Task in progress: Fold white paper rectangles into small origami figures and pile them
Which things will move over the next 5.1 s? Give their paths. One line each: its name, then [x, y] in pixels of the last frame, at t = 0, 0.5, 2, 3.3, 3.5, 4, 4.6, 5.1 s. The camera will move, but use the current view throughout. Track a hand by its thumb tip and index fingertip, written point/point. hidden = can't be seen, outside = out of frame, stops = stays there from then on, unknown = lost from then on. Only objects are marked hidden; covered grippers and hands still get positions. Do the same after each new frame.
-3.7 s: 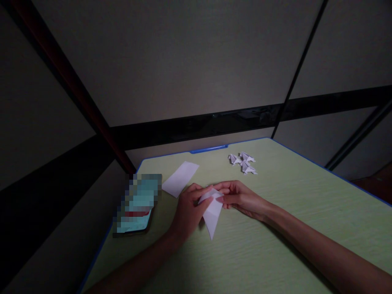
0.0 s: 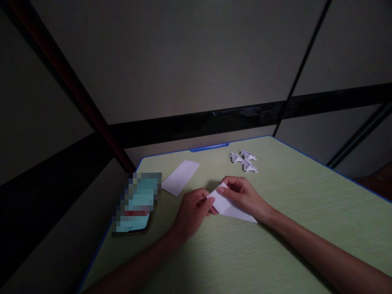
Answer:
white folded paper: [228, 205] [227, 213] [212, 195] [217, 200] [221, 196] [216, 185] [218, 193] [215, 193]
left hand: [215, 198]/[214, 206] [216, 198]/[214, 211] [214, 193]/[213, 198] [218, 198]/[216, 199] [218, 200]/[215, 200] [213, 189]/[212, 189] [208, 191]/[213, 187] [208, 191]/[207, 184]
right hand: [216, 189]/[223, 195] [215, 192]/[222, 204] [218, 202]/[209, 189] [223, 199]/[213, 191] [224, 183]/[223, 186] [217, 191]/[222, 174] [217, 197]/[221, 168] [219, 188]/[219, 170]

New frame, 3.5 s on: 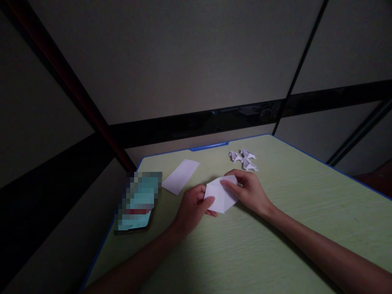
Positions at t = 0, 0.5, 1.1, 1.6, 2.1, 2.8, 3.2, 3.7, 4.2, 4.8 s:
white folded paper: [220, 194] [216, 184] [217, 192] [215, 191] [220, 200] [218, 199] [218, 200] [218, 200] [215, 196] [219, 204]
left hand: [218, 198]/[214, 198] [213, 188]/[212, 188] [208, 189]/[213, 186] [208, 190]/[206, 183] [214, 198]/[216, 190] [211, 193]/[211, 189] [209, 194]/[210, 190] [207, 191]/[211, 192] [207, 189]/[209, 200] [211, 194]/[213, 208]
right hand: [223, 181]/[223, 184] [216, 190]/[221, 173] [216, 195]/[220, 167] [219, 186]/[219, 169] [214, 191]/[217, 191] [222, 193]/[212, 187] [225, 193]/[213, 191] [224, 194]/[216, 195] [227, 181]/[217, 176] [218, 192]/[221, 197]

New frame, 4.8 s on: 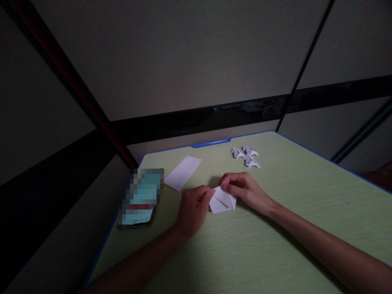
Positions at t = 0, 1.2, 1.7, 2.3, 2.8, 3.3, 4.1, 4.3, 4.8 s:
white folded paper: [222, 200] [214, 190] [219, 196] [219, 198] [223, 204] [219, 197] [214, 201] [215, 195] [214, 187]
left hand: [214, 190]/[215, 204] [206, 181]/[208, 190] [213, 185]/[212, 196] [214, 187]/[215, 197] [220, 192]/[217, 201] [215, 188]/[215, 195] [210, 185]/[212, 194] [209, 182]/[213, 192] [214, 185]/[215, 189]
right hand: [221, 188]/[224, 193] [231, 181]/[217, 178] [219, 188]/[226, 194] [221, 183]/[224, 190] [221, 190]/[224, 193] [217, 193]/[222, 194] [214, 195]/[219, 200] [217, 188]/[220, 194] [216, 188]/[223, 180]

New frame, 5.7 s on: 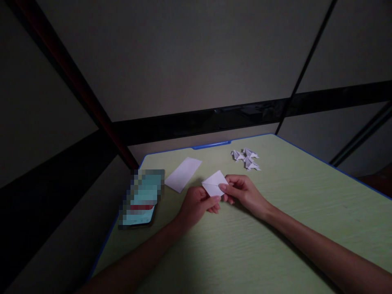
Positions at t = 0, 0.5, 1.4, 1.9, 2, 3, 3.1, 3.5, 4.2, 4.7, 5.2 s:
white folded paper: [215, 185] [215, 190] [220, 202] [213, 193] [212, 192] [210, 193] [211, 195] [213, 195] [218, 197] stops
left hand: [221, 198]/[221, 203] [216, 188]/[215, 196] [218, 190]/[216, 202] [211, 184]/[208, 197] [216, 188]/[212, 197] [213, 186]/[216, 192] [215, 187]/[217, 193] [216, 189]/[212, 199] [218, 194]/[217, 202] stops
right hand: [218, 186]/[224, 195] [215, 198]/[220, 202] [218, 189]/[228, 196] [212, 201]/[219, 203] [212, 201]/[222, 204] [220, 194]/[221, 185] [220, 195]/[217, 191] [220, 193]/[218, 196] [221, 188]/[224, 189] [220, 189]/[224, 190] [216, 188]/[222, 189]

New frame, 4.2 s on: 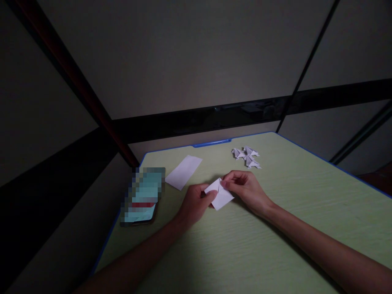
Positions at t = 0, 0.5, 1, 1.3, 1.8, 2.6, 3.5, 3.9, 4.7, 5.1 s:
white folded paper: [219, 194] [218, 196] [216, 196] [216, 196] [217, 198] [216, 196] [215, 190] stops
left hand: [218, 192]/[217, 199] [221, 193]/[218, 202] [219, 192]/[216, 200] [219, 191]/[215, 201] [221, 195]/[218, 203] [218, 194]/[219, 200] [217, 190]/[220, 190] [217, 189]/[220, 189] [216, 186]/[217, 190] [217, 188]/[217, 194]
right hand: [221, 186]/[225, 187] [221, 187]/[224, 187] [217, 185]/[223, 186] [215, 187]/[223, 193] [218, 190]/[226, 196] [216, 183]/[224, 191] [214, 191]/[222, 196] [217, 190]/[225, 196] [217, 189]/[225, 194] [219, 194]/[223, 194]

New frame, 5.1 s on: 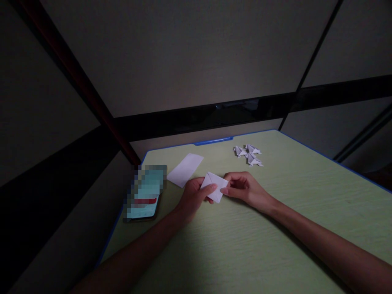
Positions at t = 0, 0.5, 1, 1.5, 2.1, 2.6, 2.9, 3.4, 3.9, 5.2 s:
white folded paper: [214, 187] [218, 196] [217, 189] [213, 185] stops
left hand: [218, 185]/[218, 191] [225, 195]/[223, 198] [223, 190]/[223, 194] [219, 186]/[221, 183] [219, 187]/[223, 184] [219, 188]/[222, 187] [219, 186]/[221, 189] stops
right hand: [221, 191]/[225, 192] [220, 190]/[221, 186] [222, 184]/[224, 184] [226, 184]/[217, 187] [221, 187]/[221, 185] [223, 186]/[219, 188] [221, 188]/[218, 183] [221, 192]/[224, 183] [216, 193]/[224, 195] [219, 185]/[223, 190]

